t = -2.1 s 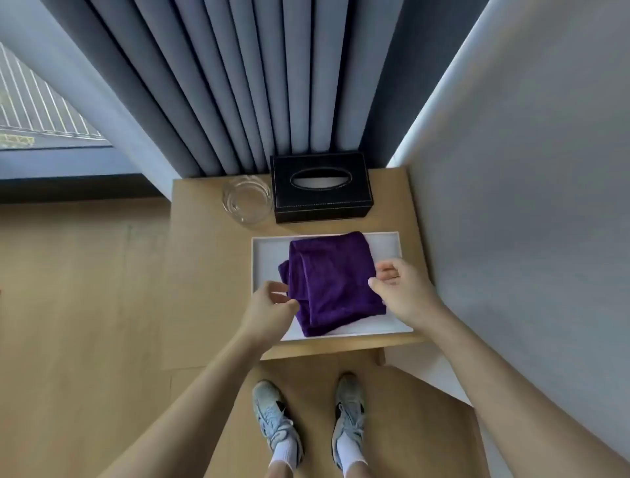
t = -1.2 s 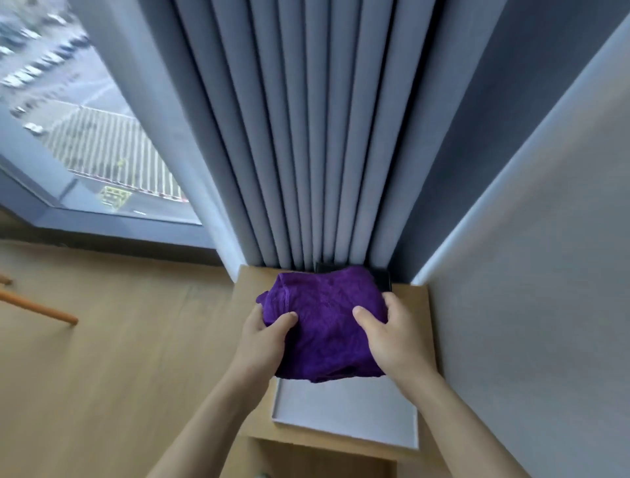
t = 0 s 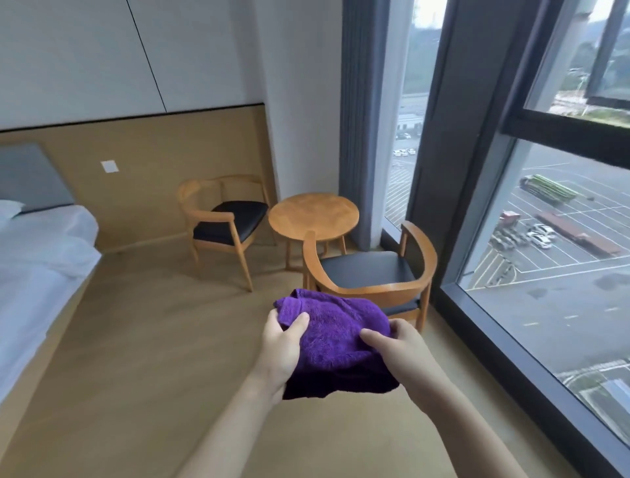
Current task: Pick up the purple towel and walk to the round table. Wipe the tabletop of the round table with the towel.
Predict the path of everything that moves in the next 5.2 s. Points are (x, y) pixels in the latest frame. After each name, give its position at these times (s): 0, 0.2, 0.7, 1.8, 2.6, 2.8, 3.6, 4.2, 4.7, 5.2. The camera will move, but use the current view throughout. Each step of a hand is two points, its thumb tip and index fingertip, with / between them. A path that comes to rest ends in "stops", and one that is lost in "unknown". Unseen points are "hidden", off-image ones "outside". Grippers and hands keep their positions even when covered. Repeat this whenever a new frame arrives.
purple towel: (337, 343) (307, 298) (249, 220) (219, 170) (272, 172) (296, 183) (323, 191) (327, 186) (326, 220) (328, 213)
left hand: (305, 316)/(305, 310) (284, 278)/(284, 274) (234, 215)/(234, 214) (215, 164)/(215, 165) (271, 168)/(273, 169) (290, 179)/(292, 179) (308, 186)/(311, 187) (327, 192)/(324, 195) (325, 207)/(329, 208) (323, 207)/(330, 204)
right hand: (359, 329)/(369, 327) (322, 288)/(333, 286) (253, 204)/(260, 206) (228, 163)/(229, 169) (286, 170)/(283, 172) (312, 185)/(308, 187) (341, 196)/(338, 193) (339, 174)/(339, 178) (334, 216)/(346, 216) (329, 208)/(336, 205)

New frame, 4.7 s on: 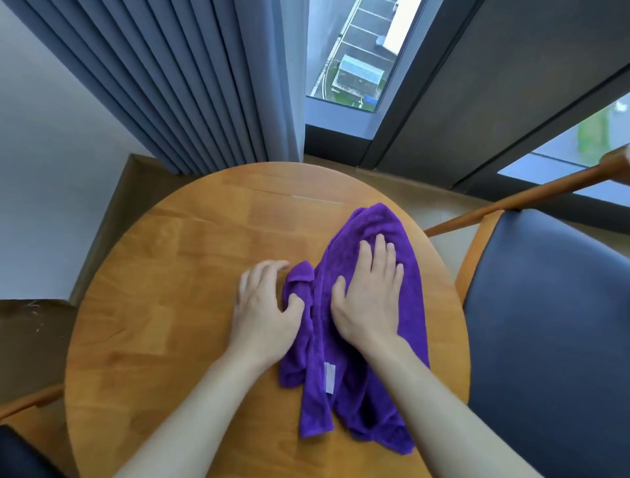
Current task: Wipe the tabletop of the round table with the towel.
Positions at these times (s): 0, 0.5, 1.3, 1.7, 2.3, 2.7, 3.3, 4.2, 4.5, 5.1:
purple towel: (359, 330) (325, 299) (359, 304) (345, 293) (357, 306) (364, 283) (382, 287) (394, 313) (393, 351) (396, 371)
left hand: (296, 293)/(290, 266) (253, 279)/(246, 234) (272, 278)/(249, 232) (273, 281)/(250, 241) (269, 274)/(252, 236) (303, 261)/(290, 228) (323, 274)/(317, 240) stops
right hand: (341, 279)/(365, 243) (281, 265)/(280, 225) (325, 257)/(329, 214) (292, 267)/(287, 226) (309, 284)/(304, 239) (323, 244)/(329, 202) (338, 246)/(345, 208) (374, 254)/(378, 215) (365, 319)/(357, 274) (373, 337)/(375, 291)

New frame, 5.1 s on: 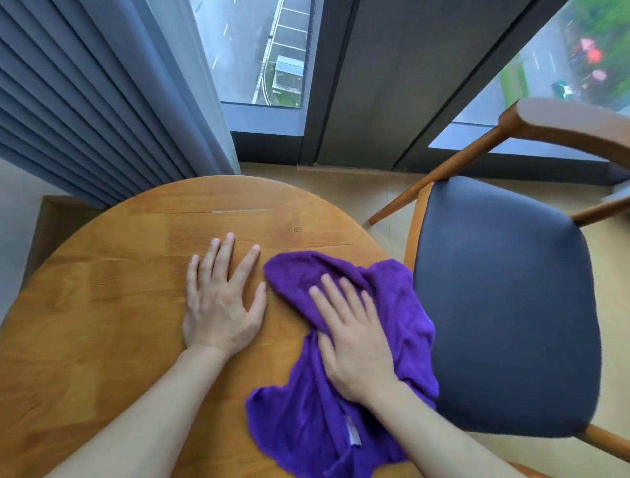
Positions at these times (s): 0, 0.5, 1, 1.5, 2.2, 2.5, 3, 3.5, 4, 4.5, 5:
purple towel: (349, 365) (343, 358) (339, 354) (345, 366) (364, 416) (361, 375) (364, 379) (366, 395) (369, 408) (367, 430) (364, 429)
left hand: (260, 285)/(252, 248) (261, 285)/(251, 250) (263, 287)/(252, 248) (267, 289)/(254, 246) (283, 362)/(273, 306) (282, 361)/(271, 303) (287, 359)/(270, 303) (284, 376)/(271, 321) (286, 376)/(272, 321) stops
right hand: (323, 335)/(316, 289) (300, 341)/(301, 291) (299, 326)/(305, 277) (299, 345)/(301, 293) (336, 401)/(340, 346) (329, 335)/(350, 291) (338, 326)/(364, 286) (345, 343)/(365, 301) (350, 365)/(367, 317) (354, 399)/(367, 347) (335, 438)/(330, 383)

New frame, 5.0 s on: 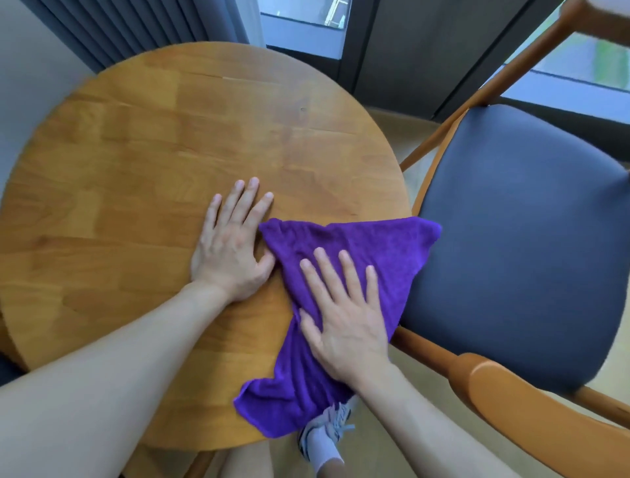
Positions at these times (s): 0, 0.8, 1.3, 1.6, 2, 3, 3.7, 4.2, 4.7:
purple towel: (335, 310) (333, 309) (332, 317) (317, 334) (319, 310) (322, 312) (286, 345) (272, 346) (245, 355)
left hand: (271, 243)/(266, 192) (249, 331)/(244, 275) (250, 331)/(241, 275) (249, 330)/(240, 283) (247, 328)/(240, 278) (248, 332)/(243, 278) (201, 359)/(192, 307) (159, 371)/(137, 324) (139, 368)/(137, 327)
right hand: (305, 313)/(310, 263) (309, 288)/(331, 243) (297, 325)/(312, 269) (272, 350)/(274, 298) (267, 299)/(284, 249) (291, 288)/(297, 244) (227, 357)/(226, 303) (200, 334)/(206, 278) (192, 372)/(184, 313)

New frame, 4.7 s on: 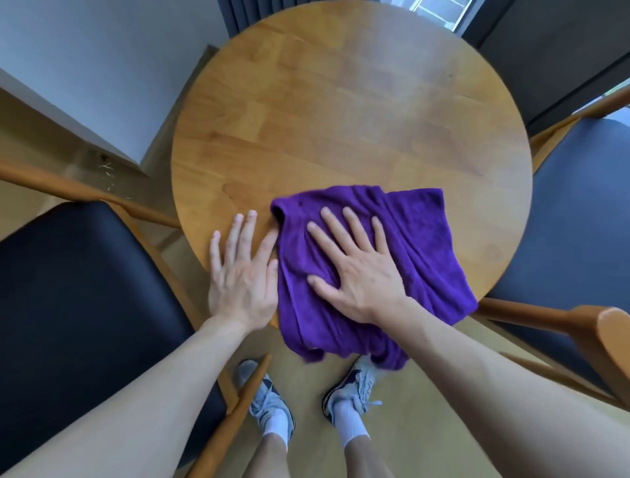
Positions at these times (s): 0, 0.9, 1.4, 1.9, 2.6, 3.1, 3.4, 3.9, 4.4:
purple towel: (364, 271) (345, 266) (341, 267) (342, 270) (284, 246) (252, 233) (268, 253) (245, 212) (259, 221)
left hand: (272, 259)/(273, 226) (264, 266)/(255, 227) (261, 271)/(254, 229) (260, 278)/(246, 227) (224, 247)/(205, 206) (220, 207)/(193, 176) (276, 254)/(224, 229) (239, 189)/(198, 164) (249, 198)/(208, 173)
right hand: (313, 275)/(316, 223) (295, 283)/(283, 239) (286, 275)/(281, 229) (290, 265)/(291, 217) (212, 252)/(195, 217) (230, 202)/(207, 182) (276, 119)/(263, 98) (280, 120)/(265, 93) (279, 120)/(267, 93)

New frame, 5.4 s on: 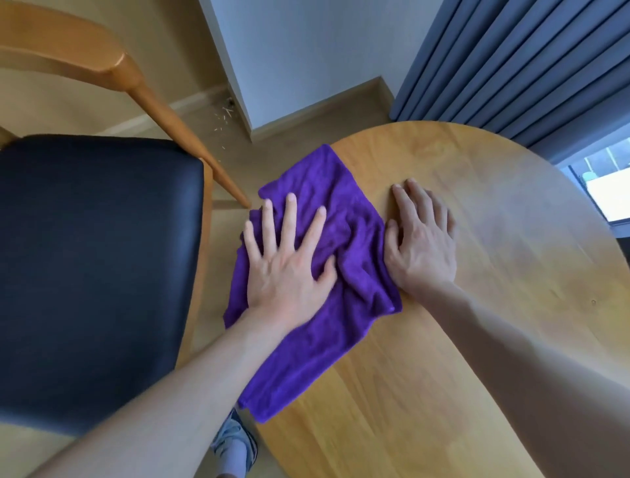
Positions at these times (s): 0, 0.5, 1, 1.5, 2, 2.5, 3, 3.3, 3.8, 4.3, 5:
purple towel: (309, 281) (310, 258) (309, 280) (326, 246) (330, 231) (330, 245) (338, 253) (343, 218) (357, 217) (356, 222) (406, 219)
left hand: (328, 260)/(316, 211) (334, 210)/(321, 168) (325, 262)/(319, 214) (369, 236)/(364, 189) (375, 188)/(369, 145) (367, 211)/(361, 165) (374, 238)/(369, 192) (394, 172)/(382, 136) (412, 181)/(407, 144) (412, 183)/(405, 145) (465, 230)/(470, 188)
right hand: (393, 220)/(401, 187) (389, 221)/(400, 187) (406, 210)/(423, 169) (406, 205)/(422, 168) (410, 204)/(423, 167) (418, 209)/(424, 171) (435, 206)/(444, 168) (438, 203)/(444, 169) (441, 202)/(447, 168) (491, 199)/(509, 165) (517, 207)/(531, 177)

